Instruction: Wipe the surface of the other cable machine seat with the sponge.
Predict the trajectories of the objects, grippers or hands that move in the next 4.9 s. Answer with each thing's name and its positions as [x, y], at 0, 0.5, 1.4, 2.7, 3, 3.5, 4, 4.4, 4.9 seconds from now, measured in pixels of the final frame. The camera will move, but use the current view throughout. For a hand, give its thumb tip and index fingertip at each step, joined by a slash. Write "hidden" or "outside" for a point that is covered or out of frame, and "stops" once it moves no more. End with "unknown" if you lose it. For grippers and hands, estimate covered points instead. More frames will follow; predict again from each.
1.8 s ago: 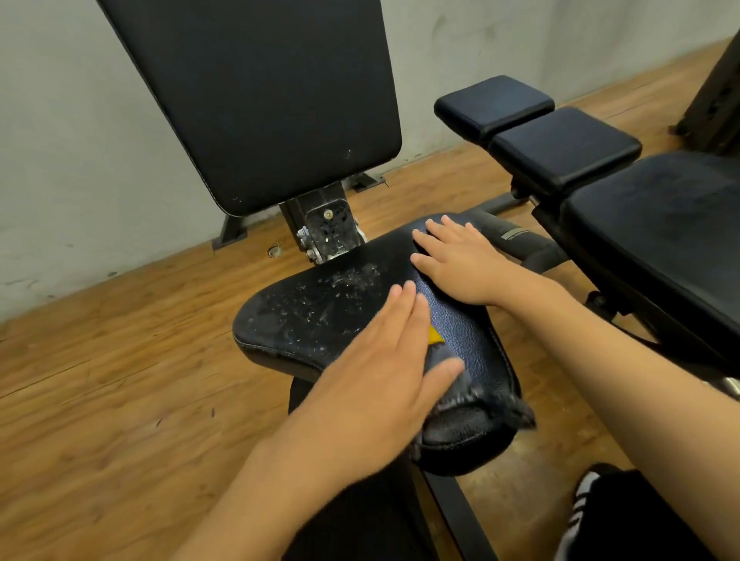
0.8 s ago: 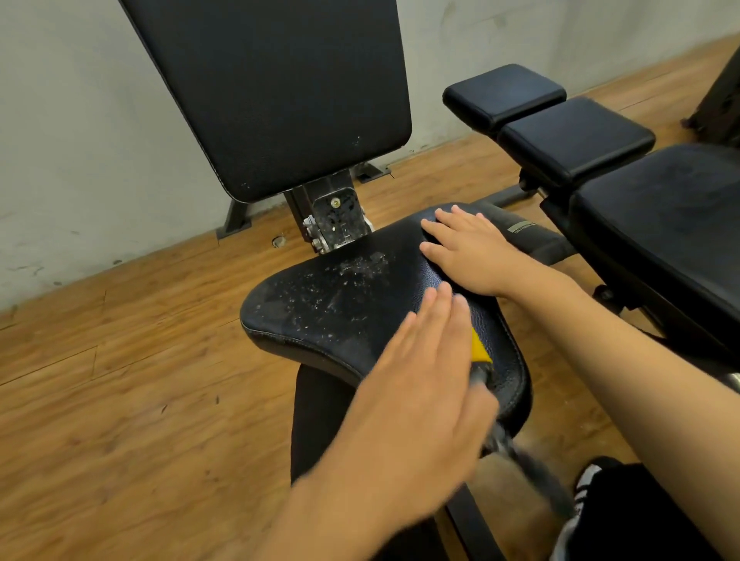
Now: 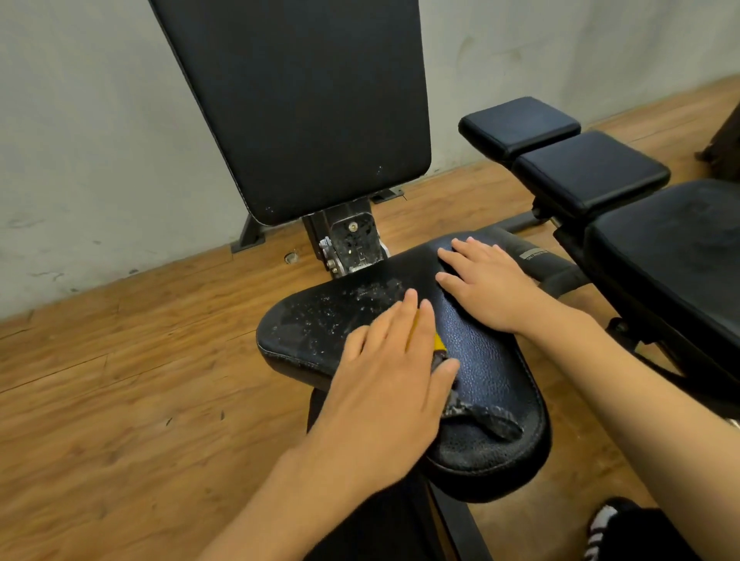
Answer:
yellow and grey cleaning cloth (sponge): [439, 353] [406, 300] [405, 297] [413, 352] [337, 292] [302, 293] [344, 324] [395, 354] [385, 357]
left hand: [451, 352]/[430, 294] [411, 304]/[399, 264] [408, 304]/[413, 259] [415, 371]/[422, 314] [336, 296]/[334, 259] [299, 301]/[299, 269] [332, 335]/[338, 287] [397, 373]/[401, 312] [378, 370]/[386, 329]
right hand: [439, 271]/[439, 244] [433, 277]/[438, 253] [426, 297]/[433, 267] [418, 305]/[429, 268] [419, 310]/[431, 269] [422, 311]/[431, 273] [420, 313]/[428, 273] [417, 305]/[431, 269] [423, 307]/[432, 268]

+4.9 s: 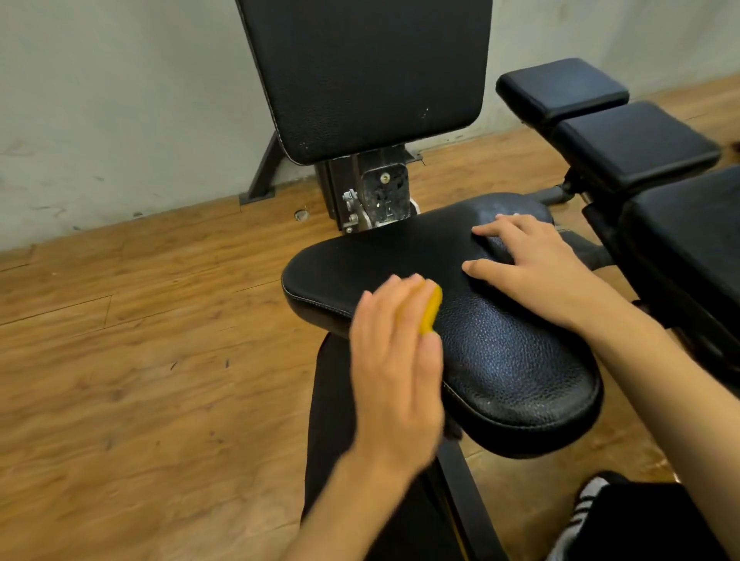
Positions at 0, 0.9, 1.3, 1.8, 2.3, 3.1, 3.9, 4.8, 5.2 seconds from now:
yellow and grey cleaning cloth (sponge): [430, 310] [386, 283] [359, 304] [310, 318] [312, 310] [385, 309] [433, 322] [496, 356] [474, 226]
left hand: [425, 321]/[430, 282] [373, 293]/[382, 261] [373, 319]/[313, 288] [320, 318]/[268, 307] [329, 317]/[286, 298] [401, 319]/[362, 271] [405, 253]/[414, 234] [397, 267]/[408, 238] [396, 266]/[408, 239]
right hand: [464, 265]/[472, 227] [466, 264]/[474, 227] [460, 265]/[470, 232] [464, 266]/[471, 231] [465, 264]/[470, 230] [458, 262]/[471, 228] [439, 252]/[434, 228] [476, 365]/[452, 315] [471, 217]/[473, 208]

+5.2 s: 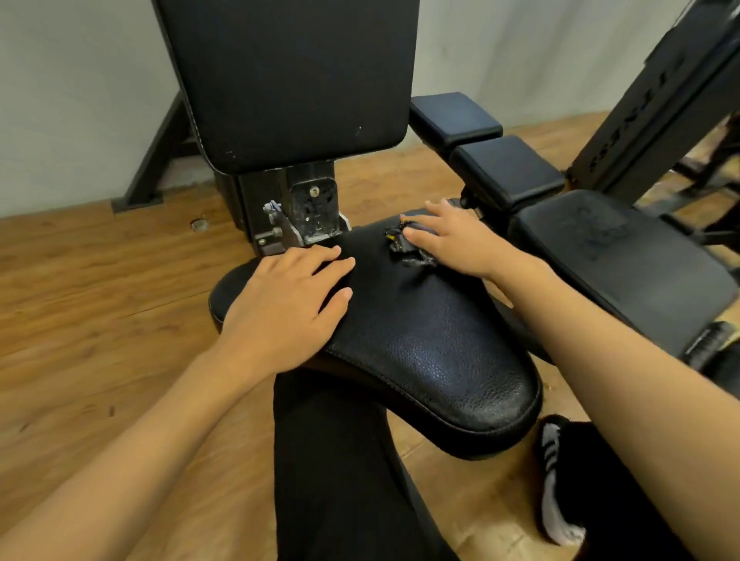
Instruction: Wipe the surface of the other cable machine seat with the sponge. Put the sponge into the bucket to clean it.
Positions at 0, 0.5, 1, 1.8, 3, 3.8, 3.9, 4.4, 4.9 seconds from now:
yellow and grey cleaning cloth (sponge): [407, 241] [412, 279] [409, 223] [572, 393] hidden hidden hidden hidden hidden
left hand: [347, 285]/[351, 256] [347, 285]/[351, 257] [354, 285]/[354, 256] [580, 320]/[549, 303] unknown
right hand: [406, 233]/[403, 223] [422, 280]/[410, 242] [411, 218]/[397, 202] [557, 365]/[572, 410] unknown

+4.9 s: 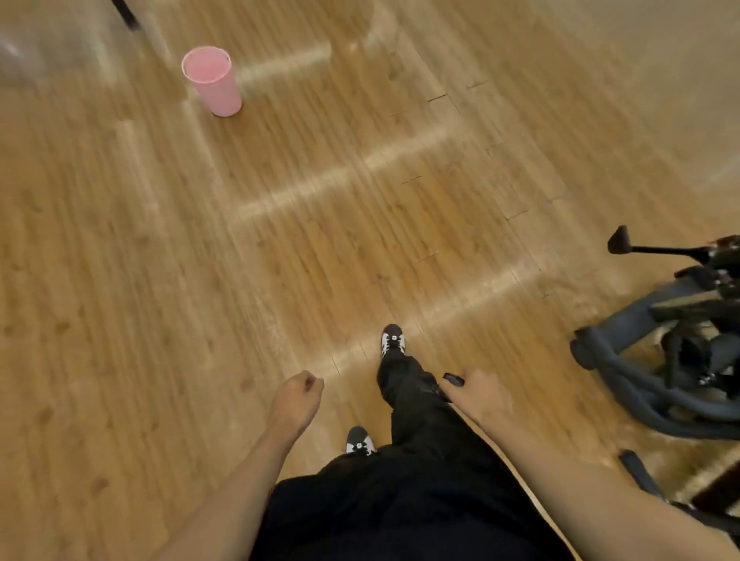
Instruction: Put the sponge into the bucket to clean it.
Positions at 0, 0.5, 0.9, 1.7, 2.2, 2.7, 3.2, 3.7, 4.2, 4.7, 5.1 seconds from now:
yellow and grey cleaning cloth (sponge): [453, 382] [422, 191] [370, 42] outside outside outside [170, 42] [160, 41] [154, 33] [158, 30] [158, 41]
left hand: [317, 379]/[319, 392] [320, 172]/[324, 183] [270, 78]/[274, 90] outside outside outside [166, 39]/[162, 45] [165, 52]/[159, 48] [160, 45]/[154, 39] [150, 31]/[151, 28] [150, 37]/[150, 32]
right hand: [445, 379]/[461, 396] [419, 187]/[433, 195] [368, 40]/[378, 49] outside outside outside [159, 33]/[161, 35] [144, 30]/[149, 31] [127, 8]/[134, 15] [142, 18]/[141, 18] [147, 33]/[151, 35]

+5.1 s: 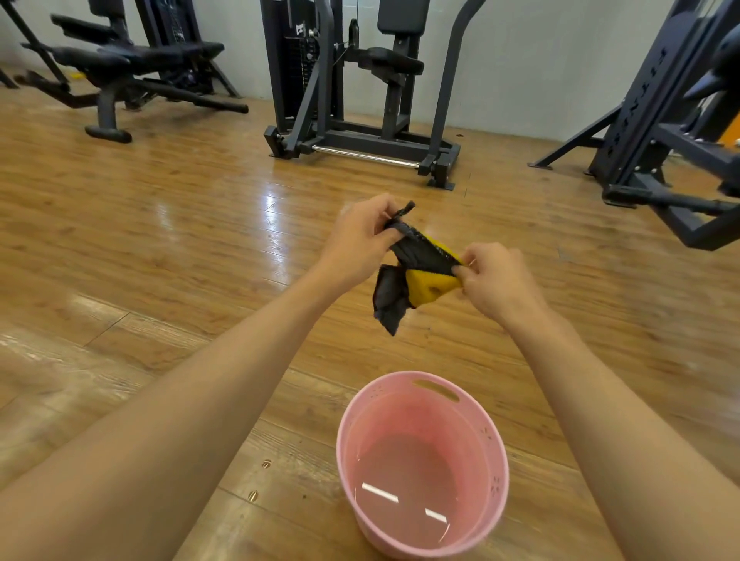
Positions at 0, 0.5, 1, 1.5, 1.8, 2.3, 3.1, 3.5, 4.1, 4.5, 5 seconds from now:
yellow and grey cleaning cloth (sponge): [416, 272] [405, 295] [403, 300] [419, 272] [426, 291] [431, 327] [429, 284] [432, 301] [450, 314] [435, 265] [433, 277]
left hand: [397, 234]/[402, 230] [401, 249]/[402, 243] [361, 256]/[371, 258] [360, 247]/[374, 252] [363, 254]/[378, 261] [375, 297]/[387, 283] [345, 234]/[359, 222] [349, 272]/[390, 267] [450, 287]/[467, 286] [434, 251]/[444, 225] [418, 263]/[404, 243]
right hand: [456, 266]/[457, 278] [462, 297]/[459, 305] [462, 305]/[458, 316] [496, 255]/[484, 250] [501, 255]/[491, 251] [485, 322]/[481, 306] [517, 297]/[529, 283] [500, 272]/[512, 262] [545, 292]/[563, 275] [483, 222]/[429, 266] [452, 262]/[450, 257]

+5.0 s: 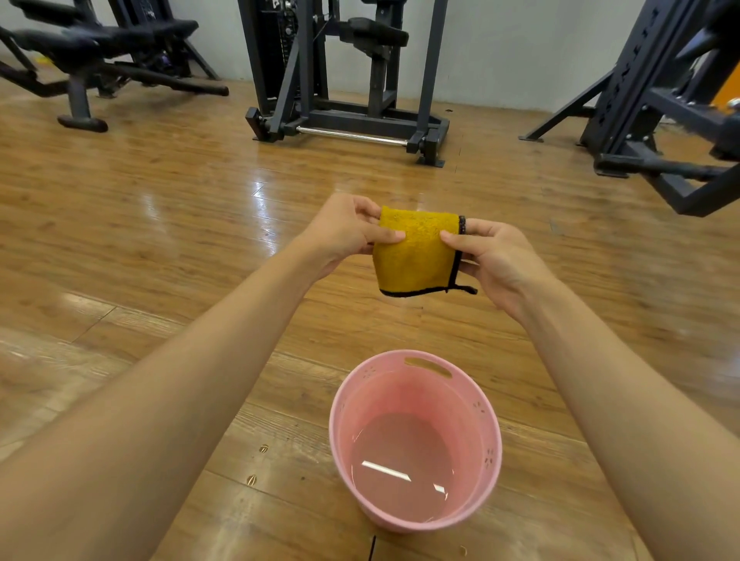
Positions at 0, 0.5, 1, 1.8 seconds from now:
yellow and grey cleaning cloth (sponge): [420, 252] [429, 251] [440, 299] [483, 409]
left hand: [403, 238]/[389, 218] [412, 221]/[399, 221] [447, 265]/[448, 269] [467, 396]/[458, 396]
right hand: [438, 235]/[436, 231] [461, 220]/[453, 224] [438, 231]/[448, 250] [497, 391]/[497, 387]

